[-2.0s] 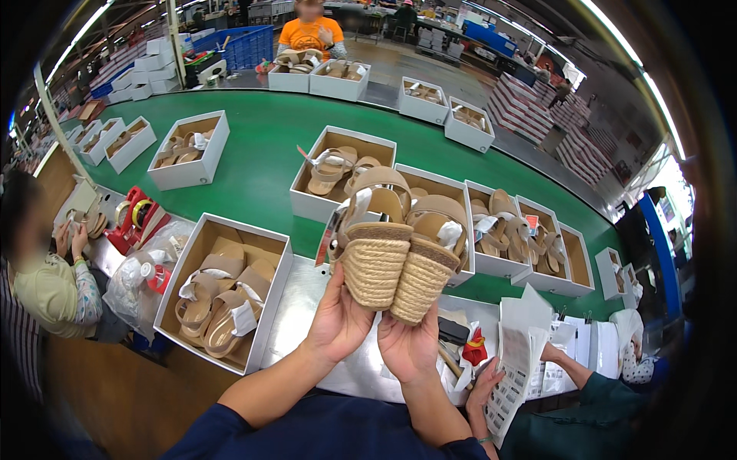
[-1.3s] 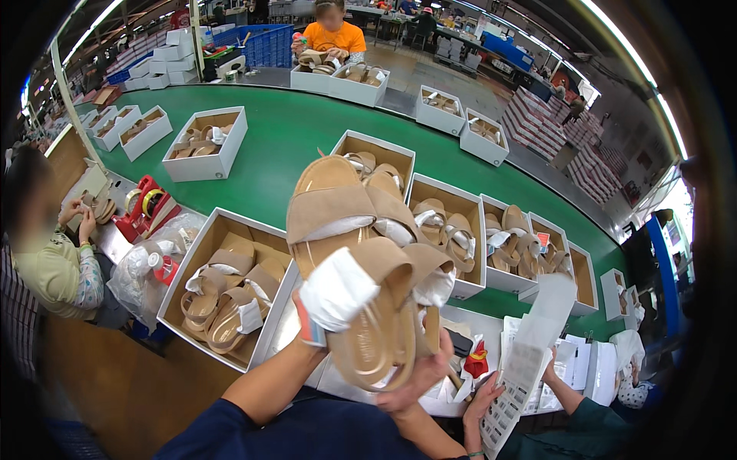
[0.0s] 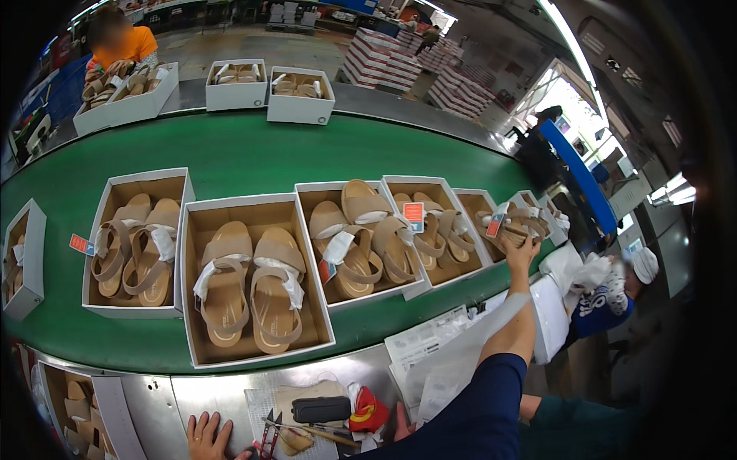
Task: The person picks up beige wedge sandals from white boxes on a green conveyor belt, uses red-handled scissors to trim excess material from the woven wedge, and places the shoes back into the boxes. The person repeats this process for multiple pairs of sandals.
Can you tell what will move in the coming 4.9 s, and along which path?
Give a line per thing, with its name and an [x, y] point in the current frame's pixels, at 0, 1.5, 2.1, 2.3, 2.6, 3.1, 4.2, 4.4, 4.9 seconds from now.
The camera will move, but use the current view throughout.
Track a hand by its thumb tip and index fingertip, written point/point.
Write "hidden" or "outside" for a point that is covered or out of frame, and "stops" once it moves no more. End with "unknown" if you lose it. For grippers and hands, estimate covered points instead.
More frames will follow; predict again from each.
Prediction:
beige wedge sandal with hang tag: [507, 225] [505, 255] stops
beige wedge sandal: [526, 219] [518, 244] stops
beige wedge sandal with hang tag: [424, 230] [182, 434] [179, 445] [181, 445] [192, 441] [199, 437] [188, 447] [188, 450] [187, 443]
beige wedge sandal: [453, 230] [192, 442] [206, 451] stops
white shoebox with sandals: [359, 242] [359, 242] [359, 242] [367, 236] [336, 129] [44, 208] [42, 318] stops
white shoebox: [438, 230] [438, 230] [438, 230] [438, 230] [438, 230] [438, 230] [445, 229] [438, 232] [377, 276]
left hand: [246, 453]/[228, 423] [155, 452]/[161, 426] [155, 449]/[166, 436] [161, 450]/[170, 437] [167, 448]/[173, 433] [172, 447]/[172, 432] [163, 454]/[168, 438] [163, 454]/[168, 438] [153, 454]/[163, 438]
right hand: [502, 240]/[526, 231] outside/[193, 453] [392, 271]/[393, 278] [395, 258]/[385, 259] [389, 174]/[376, 178] [54, 220]/[60, 225] [451, 258]/[462, 240] [442, 248]/[445, 238] [340, 294]/[340, 278]

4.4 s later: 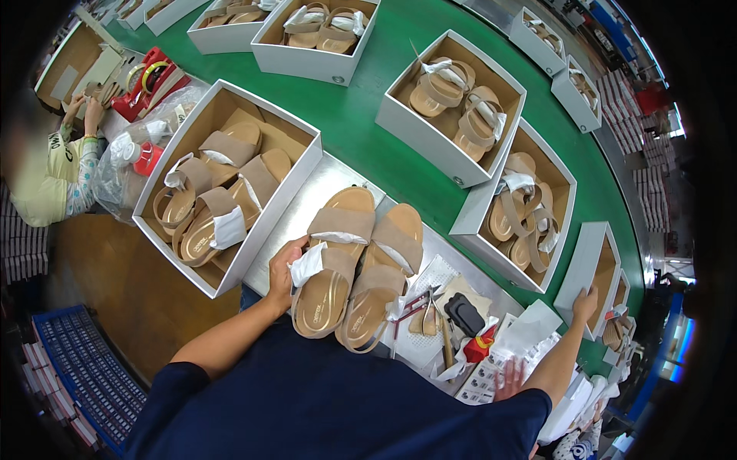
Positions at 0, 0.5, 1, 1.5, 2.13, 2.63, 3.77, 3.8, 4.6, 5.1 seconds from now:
beige wedge sandal with hang tag: [330, 261] [334, 256] [333, 264] [329, 263] [334, 260] [337, 248] [330, 262] [326, 265] [361, 232] [359, 180]
beige wedge sandal: [380, 276] [380, 276] [386, 277] [375, 277] [382, 276] [422, 276] [443, 318] [444, 321] [403, 290] [527, 313]
left hand: [298, 248]/[310, 238] [289, 242]/[307, 234] [355, 288]/[327, 213] [335, 275]/[341, 208] [326, 286]/[321, 254] [291, 267]/[320, 242] [270, 234]/[333, 224] [277, 238]/[333, 222] [363, 259]/[346, 211] [336, 205]/[300, 160]
right hand: [584, 289]/[589, 285] [569, 255]/[566, 246] [398, 303]/[414, 280] [362, 288]/[406, 254] [373, 325]/[394, 296] [426, 312]/[396, 281] [471, 331]/[459, 301] [474, 333]/[463, 302] [428, 296]/[439, 267] [519, 331]/[541, 323]

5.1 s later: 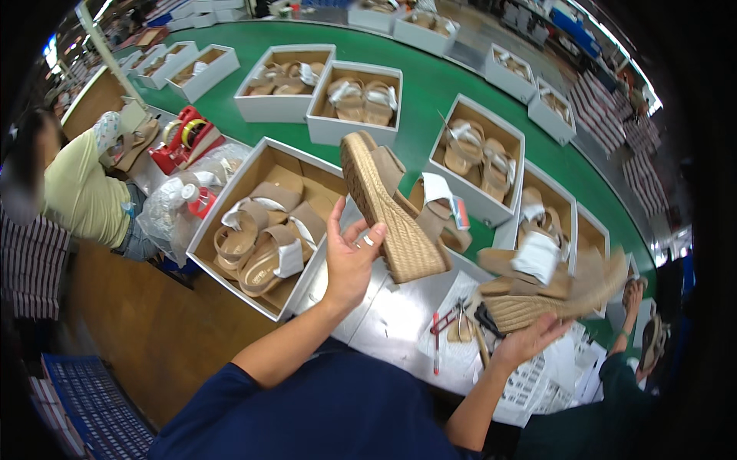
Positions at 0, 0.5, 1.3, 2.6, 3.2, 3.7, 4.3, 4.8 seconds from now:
beige wedge sandal with hang tag: [397, 209] [440, 230] [433, 265] [399, 281] [395, 280] [397, 263] stops
beige wedge sandal: [547, 290] [495, 243] [495, 288] [460, 302] [466, 290] [472, 303] [445, 276] [444, 313]
tan rubber cleaning block: hidden hidden hidden hidden hidden hidden [463, 327] [478, 337]
left hand: [383, 229]/[345, 202] [400, 250]/[418, 245] [372, 259]/[412, 251] [398, 287]/[398, 249] [378, 271]/[366, 253] [405, 297]/[411, 265] [442, 292]/[436, 238] [447, 318]/[445, 270]
right hand: [545, 311]/[562, 303] [489, 287]/[475, 265] [497, 311]/[477, 284] [460, 313]/[479, 282] [472, 305]/[490, 286] [485, 297]/[469, 282] [458, 331]/[468, 331] [463, 337]/[471, 336]

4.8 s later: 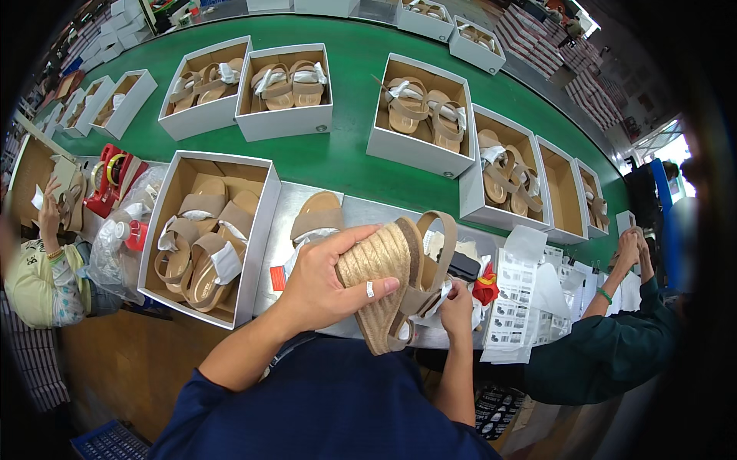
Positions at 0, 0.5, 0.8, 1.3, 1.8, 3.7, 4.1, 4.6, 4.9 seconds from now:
beige wedge sandal with hang tag: [316, 236] [316, 236] [316, 236] [316, 236] [316, 236] [316, 236] [316, 236] [316, 236] [316, 254]
beige wedge sandal: [391, 279] [401, 277] [395, 275] [395, 289] [391, 294] [407, 297] [401, 285] [430, 261] [435, 259]
tan rubber cleaning block: [451, 287] [486, 271] [453, 295] [447, 312] [478, 275] hidden hidden hidden hidden
left hand: [394, 285]/[381, 232] [396, 302]/[390, 238] [389, 305]/[388, 248] [399, 321]/[396, 260] [404, 327]/[401, 274] [403, 330]/[407, 281] [398, 320]/[400, 273] [326, 282]/[323, 248] [297, 245]/[288, 238]
right hand: [435, 291]/[443, 288] [481, 279]/[501, 258] [442, 297]/[467, 271] [431, 312]/[453, 293] [465, 269]/[481, 252] [416, 297]/[413, 271] [489, 283]/[467, 254] [444, 262]/[390, 253] [445, 269]/[389, 256]

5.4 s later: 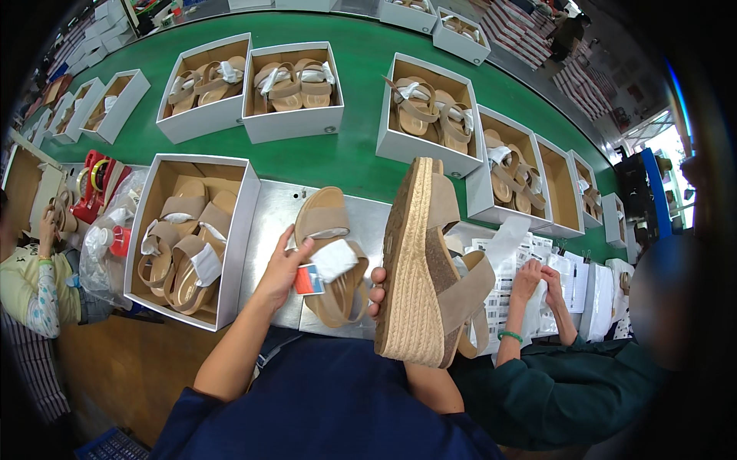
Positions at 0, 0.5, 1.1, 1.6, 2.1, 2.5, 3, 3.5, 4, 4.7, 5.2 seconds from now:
beige wedge sandal with hang tag: [329, 255] [308, 258] [287, 269] [319, 274] [299, 281] stops
beige wedge sandal: [428, 264] [426, 267] [413, 272] [439, 261] [426, 264] [365, 296] [384, 226] [355, 215] [324, 180] [331, 174] [334, 182]
red-handled scissors: hidden hidden hidden hidden hidden hidden [383, 275] [383, 275] [400, 271] [408, 304] [388, 312]
left hand: [309, 240]/[302, 229] [295, 244]/[324, 244] [301, 263]/[341, 265] [294, 259]/[294, 243] [270, 235]/[278, 226] [286, 238]/[290, 199] [287, 272]/[296, 221] [328, 301]/[329, 227] [310, 285]/[305, 203] [317, 320]/[304, 210] [336, 336]/[298, 223]
right hand: [431, 271]/[377, 264] [430, 276]/[381, 262] [414, 282]/[371, 272] [446, 275]/[384, 262] [423, 273]/[374, 266] [404, 272]/[338, 288] [458, 225]/[430, 206] [391, 245]/[400, 236] [410, 270]/[404, 251] [391, 294]/[421, 243] [355, 279]/[382, 253]

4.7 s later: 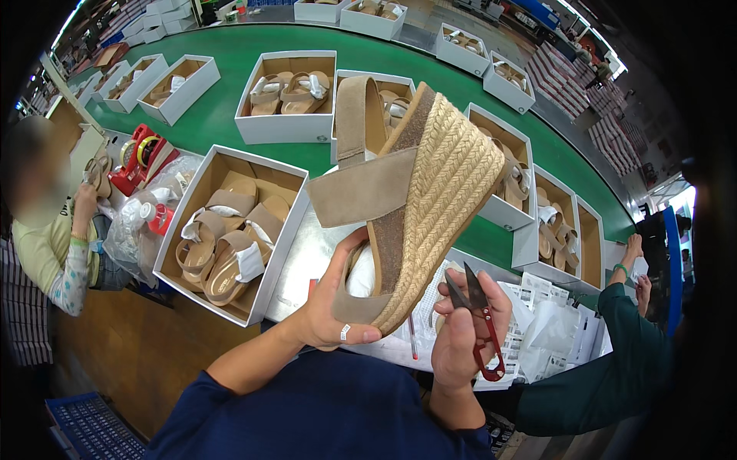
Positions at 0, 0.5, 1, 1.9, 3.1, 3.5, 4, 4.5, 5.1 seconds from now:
beige wedge sandal: [409, 201] [408, 209] [407, 216] [408, 219] [401, 225] [425, 254] [398, 256] [369, 335] [371, 344]
red-handled scissors: [480, 322] [465, 327] [468, 327] [467, 332] [457, 333] [554, 302] [489, 345] [447, 376] [436, 347]
left hand: [379, 334]/[371, 230] [385, 352]/[366, 241] [387, 351]/[365, 244] [388, 352]/[364, 245] [385, 354]/[359, 250] [364, 352]/[383, 260] [311, 224]/[310, 196] [388, 243]/[399, 229] [400, 249]/[390, 224]
right hand: [450, 317]/[481, 275] [419, 300]/[452, 279] [420, 304]/[452, 283] [419, 306]/[451, 288] [416, 306]/[446, 289] [557, 274]/[566, 246] [503, 327]/[518, 299] [423, 358]/[424, 344] [402, 352]/[417, 339]

